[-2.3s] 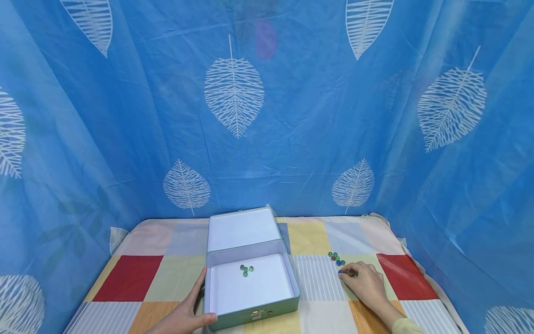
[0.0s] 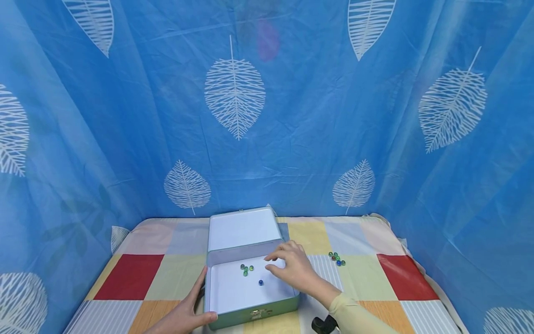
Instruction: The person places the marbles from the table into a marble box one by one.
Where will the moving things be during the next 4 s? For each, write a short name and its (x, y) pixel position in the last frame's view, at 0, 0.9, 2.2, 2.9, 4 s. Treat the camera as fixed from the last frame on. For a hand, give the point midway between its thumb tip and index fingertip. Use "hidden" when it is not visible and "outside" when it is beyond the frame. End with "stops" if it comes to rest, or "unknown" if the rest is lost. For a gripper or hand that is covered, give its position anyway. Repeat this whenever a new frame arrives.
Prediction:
right hand: (267, 265) (322, 250) (345, 263) stops

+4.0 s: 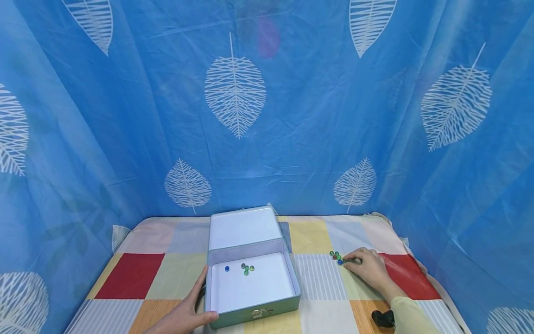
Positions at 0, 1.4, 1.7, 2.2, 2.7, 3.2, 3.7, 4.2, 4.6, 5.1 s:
dark green glass marble: (345, 261) (326, 253) (313, 255) (292, 260) (276, 268) (271, 273) (262, 285) stops
right hand: (346, 265) (324, 252) (309, 254) (288, 259) (272, 268) (267, 272) (268, 270) (289, 256) (316, 254) (335, 263)

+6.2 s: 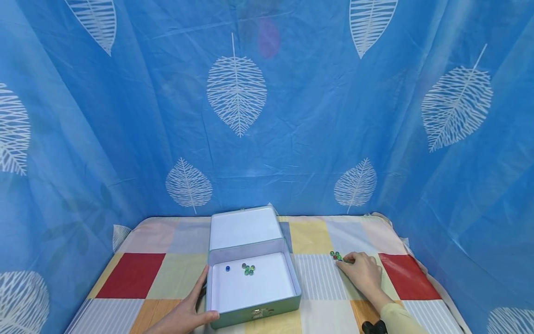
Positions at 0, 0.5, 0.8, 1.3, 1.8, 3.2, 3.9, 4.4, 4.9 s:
blue glass marble: (340, 262) (340, 261) (340, 260) (341, 261) (342, 261) (287, 257) (263, 270) stops
right hand: (344, 265) (343, 265) (343, 266) (344, 267) (345, 267) (286, 262) (277, 266) (299, 256) (326, 251)

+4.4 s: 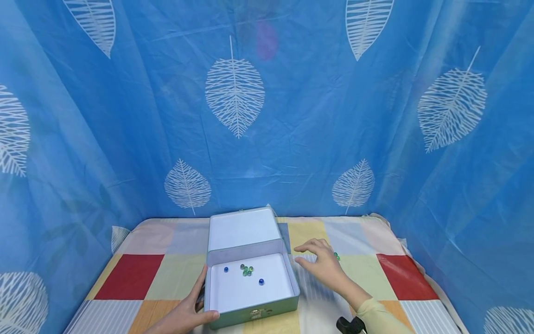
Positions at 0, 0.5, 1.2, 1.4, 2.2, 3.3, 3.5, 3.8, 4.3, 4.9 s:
green glass marble: (338, 258) (338, 258) (338, 258) (338, 258) (338, 257) (338, 257) (338, 257) (338, 257) (339, 257) (323, 247)
right hand: (297, 256) (323, 252) (344, 254) (344, 255) (341, 261) (340, 262) (340, 262) (341, 262) (343, 261) (325, 251)

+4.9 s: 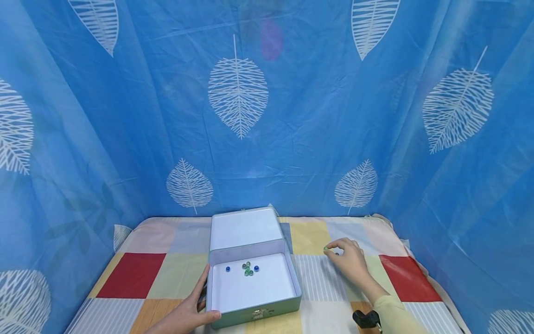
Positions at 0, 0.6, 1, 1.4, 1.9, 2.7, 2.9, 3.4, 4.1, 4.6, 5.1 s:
green glass marble: (326, 249) (297, 254) (283, 258) (272, 266) (234, 267) stops
right hand: (327, 252) (298, 256) (284, 262) (273, 270) (269, 270) (311, 250) (326, 248) (342, 254) stops

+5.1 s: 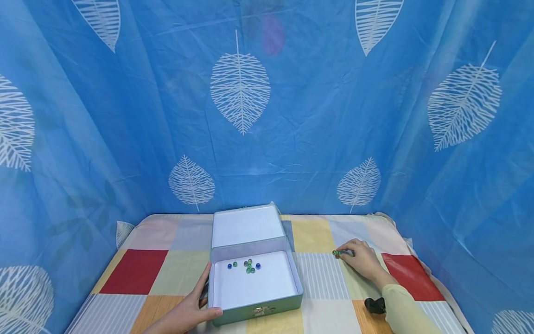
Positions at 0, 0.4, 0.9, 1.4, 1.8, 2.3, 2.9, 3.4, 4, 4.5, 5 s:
pale green glass marble: (339, 252) (339, 252) (341, 251) (334, 244) (316, 241) (290, 248) (269, 266) (256, 281) stops
right hand: (342, 255) (342, 256) (343, 255) (336, 246) (317, 244) (291, 252) (270, 269) (267, 270) (293, 250) (322, 251) (338, 256)

